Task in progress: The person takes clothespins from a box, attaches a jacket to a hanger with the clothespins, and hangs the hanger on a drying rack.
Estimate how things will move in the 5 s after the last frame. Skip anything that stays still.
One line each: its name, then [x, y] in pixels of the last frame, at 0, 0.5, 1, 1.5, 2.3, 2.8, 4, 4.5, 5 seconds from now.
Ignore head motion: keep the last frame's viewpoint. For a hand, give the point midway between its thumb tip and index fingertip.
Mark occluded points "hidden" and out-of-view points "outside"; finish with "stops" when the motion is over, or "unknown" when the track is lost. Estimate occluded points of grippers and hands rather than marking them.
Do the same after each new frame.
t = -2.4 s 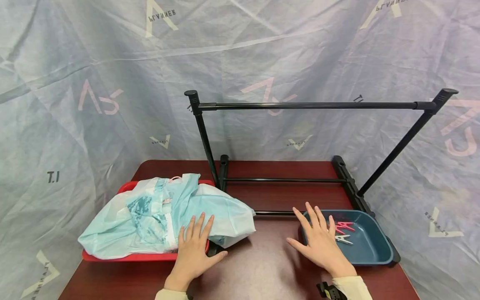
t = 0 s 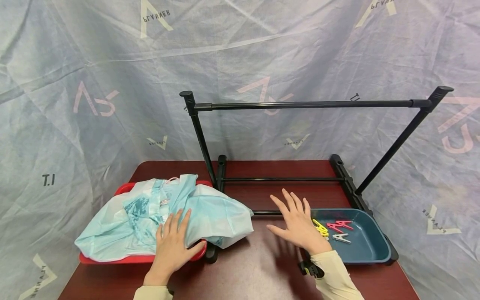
left hand: [198, 226] [195, 224] [193, 224] [190, 223] [183, 222] [180, 220] [173, 218] [170, 217] [166, 217]
right hand: [271, 212] [265, 211] [261, 210] [257, 210] [253, 211] [246, 213] [238, 216] [236, 217] [231, 217]

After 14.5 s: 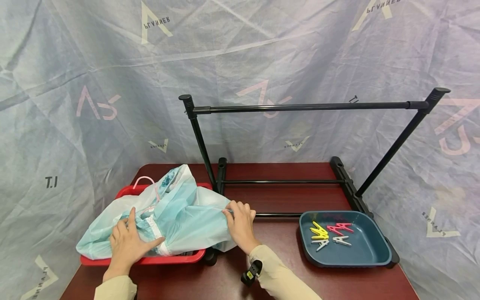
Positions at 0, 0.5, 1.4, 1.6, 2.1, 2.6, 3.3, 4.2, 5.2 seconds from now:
light blue jacket on a pink hanger: [162, 217] [163, 217] [165, 217] [165, 216] [166, 217] [169, 217] [172, 216] stops
left hand: [148, 224] [147, 222] [141, 218] [140, 217] [137, 217] [135, 217] [133, 219] [134, 223] [131, 222]
right hand: [224, 211] [226, 211] [229, 208] [229, 207] [234, 205] [238, 204] [242, 203] stops

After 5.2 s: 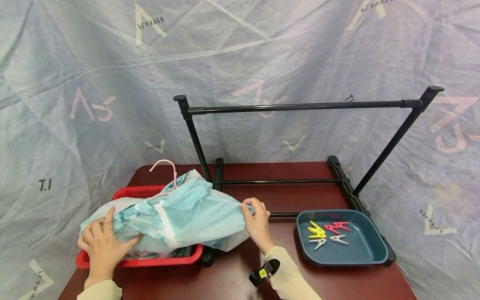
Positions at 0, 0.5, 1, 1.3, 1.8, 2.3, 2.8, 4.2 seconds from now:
right hand: [241, 205] [242, 205] [243, 206] [242, 207] [242, 208] [242, 211] [242, 210] [252, 205]

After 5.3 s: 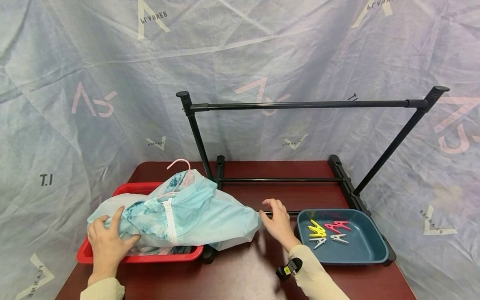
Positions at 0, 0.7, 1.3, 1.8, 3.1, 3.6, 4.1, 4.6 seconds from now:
right hand: [262, 208] [268, 208] [274, 210] [278, 211] [295, 216] [303, 220] [308, 223] [314, 227]

